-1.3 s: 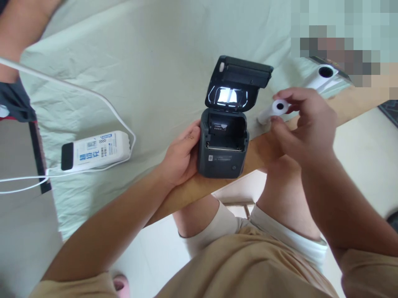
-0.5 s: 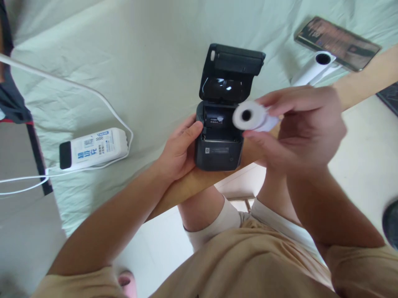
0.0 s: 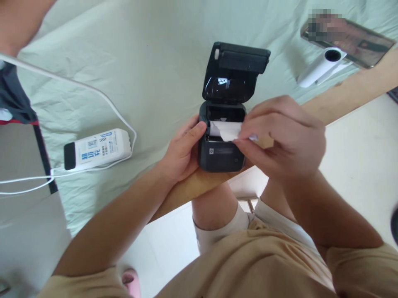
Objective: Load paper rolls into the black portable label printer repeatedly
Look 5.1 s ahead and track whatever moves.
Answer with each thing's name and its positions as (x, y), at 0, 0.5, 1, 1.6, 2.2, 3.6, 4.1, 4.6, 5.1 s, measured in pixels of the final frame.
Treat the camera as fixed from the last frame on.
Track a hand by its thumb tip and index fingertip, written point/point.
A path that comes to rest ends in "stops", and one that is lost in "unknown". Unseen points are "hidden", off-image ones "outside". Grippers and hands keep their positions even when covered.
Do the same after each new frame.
black portable label printer: (223, 131) (224, 132) (225, 134) (224, 131) (227, 132) (196, 96) (208, 101) (208, 104) (208, 100)
left hand: (209, 116)/(217, 116) (228, 144)/(211, 106) (228, 146)/(213, 112) (223, 129)/(218, 118) (227, 134)/(224, 123) (184, 92)/(186, 86) (191, 97)/(195, 82) (178, 93)/(193, 97) (179, 94)/(196, 93)
right hand: (237, 133)/(239, 144) (240, 158)/(236, 151) (244, 122)/(243, 89) (228, 133)/(226, 101) (234, 134)/(226, 104) (222, 92)/(207, 87) (220, 84)/(205, 65) (225, 94)/(206, 70) (223, 101)/(215, 58)

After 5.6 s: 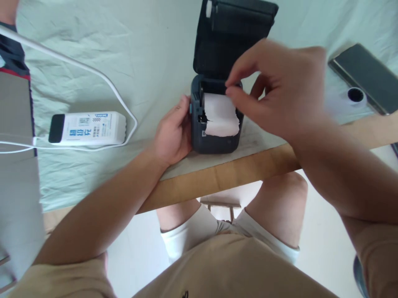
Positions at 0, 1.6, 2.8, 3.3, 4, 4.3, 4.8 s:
black portable label printer: (218, 106) (221, 107) (221, 108) (221, 112) (220, 111) (221, 114) (220, 123)
thin white paper roll with wide black core: (343, 100) (332, 101) (351, 97) (225, 103) (222, 118) (222, 120) hidden
left hand: (189, 93)/(205, 101) (202, 95)/(213, 108) (202, 97)/(215, 104) (213, 110)/(215, 100) (223, 141)/(204, 82) (222, 138)/(204, 84) (220, 126)/(214, 114)
right hand: (232, 92)/(231, 89) (320, 114)/(348, 79) (318, 113)/(376, 73) (238, 105)/(232, 108) (252, 117)/(246, 103) (309, 73)/(305, 48) (233, 130)/(255, 154)

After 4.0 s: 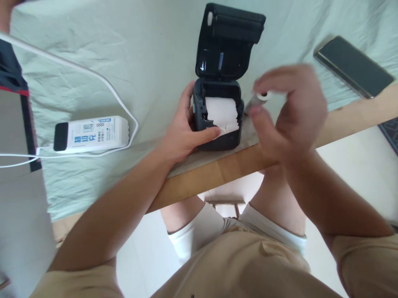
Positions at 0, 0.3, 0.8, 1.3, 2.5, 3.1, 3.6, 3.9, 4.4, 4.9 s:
black portable label printer: (219, 106) (219, 108) (220, 117) (219, 114) (221, 112) (218, 105) (219, 107) (218, 107) (219, 105) (219, 104)
thin white paper roll with wide black core: (221, 112) (221, 114) hidden hidden (218, 125) (219, 111) (276, 67) (308, 86) (289, 82) (289, 82)
left hand: (224, 133)/(201, 80) (223, 130)/(200, 82) (221, 118)/(214, 109) (216, 116)/(213, 102) (191, 94)/(207, 102) (190, 94)/(208, 104) (194, 93)/(215, 102) stops
right hand: (250, 107)/(243, 93) (296, 62)/(290, 40) (233, 120)/(255, 144) (224, 124)/(250, 141) (234, 115)/(265, 112) (231, 107)/(228, 102) (273, 77)/(278, 41) (283, 94)/(294, 91) (283, 99)/(290, 68) (246, 116)/(244, 91)

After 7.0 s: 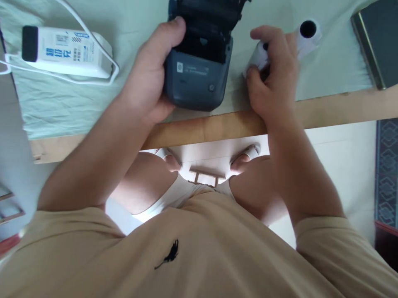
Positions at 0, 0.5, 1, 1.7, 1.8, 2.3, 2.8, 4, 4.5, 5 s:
black portable label printer: (199, 56) (201, 84) (204, 85) (202, 85) (202, 84) (206, 88) (206, 94) (203, 97) (204, 97) (204, 87)
thick white paper roll with small core: (257, 58) (285, 41) (261, 27) (207, 81) (208, 85) (211, 96) hidden hidden hidden hidden
left hand: (185, 24)/(209, 31) (186, 75)/(194, 85) (199, 78)/(198, 83) (198, 83)/(198, 82) (196, 82)/(197, 83) (208, 108)/(197, 73) (208, 110)/(197, 74) (196, 85)/(196, 82) (176, 73)/(190, 83) (183, 73)/(192, 85)
right hand: (255, 77)/(249, 36) (265, 64)/(281, 12) (240, 51)/outside (215, 73)/(210, 87) (214, 83)/(210, 96) (230, 87)/(228, 82) (245, 71)/(247, 32) (207, 106)/(210, 57) (209, 101)/(215, 57) (221, 70)/(232, 46)

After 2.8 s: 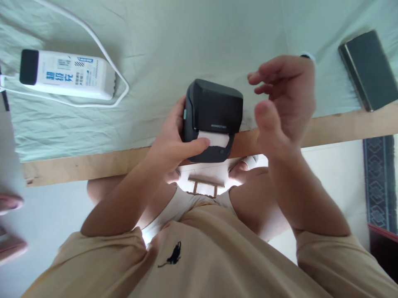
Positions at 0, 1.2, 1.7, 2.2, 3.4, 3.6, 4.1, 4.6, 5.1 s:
thick white paper roll with small core: hidden hidden hidden hidden (276, 85) (259, 90) (252, 95) stops
thin white paper roll with wide black core: (307, 59) (307, 59) (307, 59) (307, 59) (307, 59) (307, 59) (307, 59) (292, 71) (298, 75)
left hand: (216, 138)/(202, 100) (205, 117)/(203, 109) (183, 101)/(198, 112) (189, 100)/(198, 112) (193, 103)/(202, 112) (193, 104)/(202, 114) (193, 105)/(202, 112) (194, 106)/(204, 109) (196, 104)/(203, 114)
right hand: (255, 110)/(255, 73) (214, 132)/(216, 87) (214, 126)/(221, 86) (231, 107)/(240, 82) (246, 95)/(259, 88) (237, 103)/(250, 90) (307, 70)/(330, 25) (275, 80)/(290, 69) (269, 87)/(298, 62)

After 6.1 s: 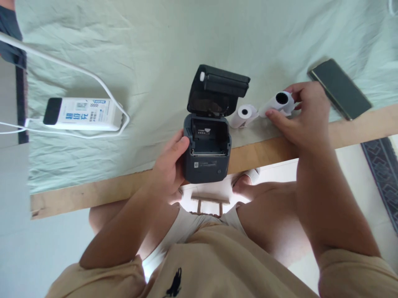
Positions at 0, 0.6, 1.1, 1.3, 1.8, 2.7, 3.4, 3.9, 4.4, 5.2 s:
thin white paper roll with wide black core: (278, 103) (278, 102) (277, 102) (276, 101) (277, 101) (205, 136) (208, 144) hidden hidden hidden
left hand: (195, 129)/(204, 137) (193, 131)/(199, 138) (194, 129)/(200, 139) (193, 129)/(201, 139) (194, 131)/(199, 139) (203, 147)/(200, 134) (211, 159)/(193, 122) (211, 160)/(190, 122) (211, 147)/(200, 127) (206, 144)/(215, 143)
right hand: (262, 112)/(278, 98) (270, 113)/(278, 94) (268, 112)/(275, 90) (271, 112)/(274, 91) (270, 111)/(271, 89) (224, 131)/(220, 143) (232, 145)/(229, 140) (252, 138)/(257, 151) (216, 151)/(248, 160) (222, 143)/(241, 166)

